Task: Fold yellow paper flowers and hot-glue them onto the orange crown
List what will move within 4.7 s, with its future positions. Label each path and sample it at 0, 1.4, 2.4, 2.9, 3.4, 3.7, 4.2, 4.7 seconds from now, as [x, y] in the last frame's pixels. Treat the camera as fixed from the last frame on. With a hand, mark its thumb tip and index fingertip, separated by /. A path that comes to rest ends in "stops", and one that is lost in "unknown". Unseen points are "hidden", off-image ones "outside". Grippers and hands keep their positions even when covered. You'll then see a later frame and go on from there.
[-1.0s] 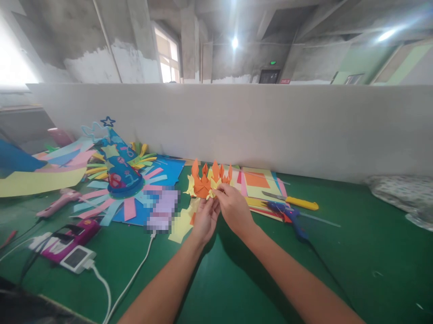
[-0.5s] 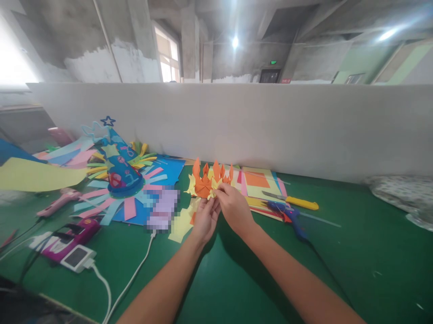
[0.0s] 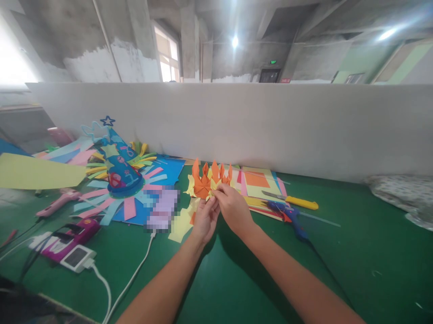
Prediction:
orange paper crown with yellow flowers: [209, 183] [207, 185] [206, 185] [207, 184] [207, 185] [209, 186] [219, 186] [224, 184]
blue hot glue gun: [288, 212] [288, 212] [299, 218] [339, 206] [330, 205] [333, 204] stops
right hand: [216, 196]/[212, 197] [240, 207]/[233, 204] [303, 233]/[311, 227] [345, 217]/[352, 218] [327, 210]/[339, 216] [280, 207]/[281, 199] [248, 195]/[236, 186] [246, 195]/[244, 192]

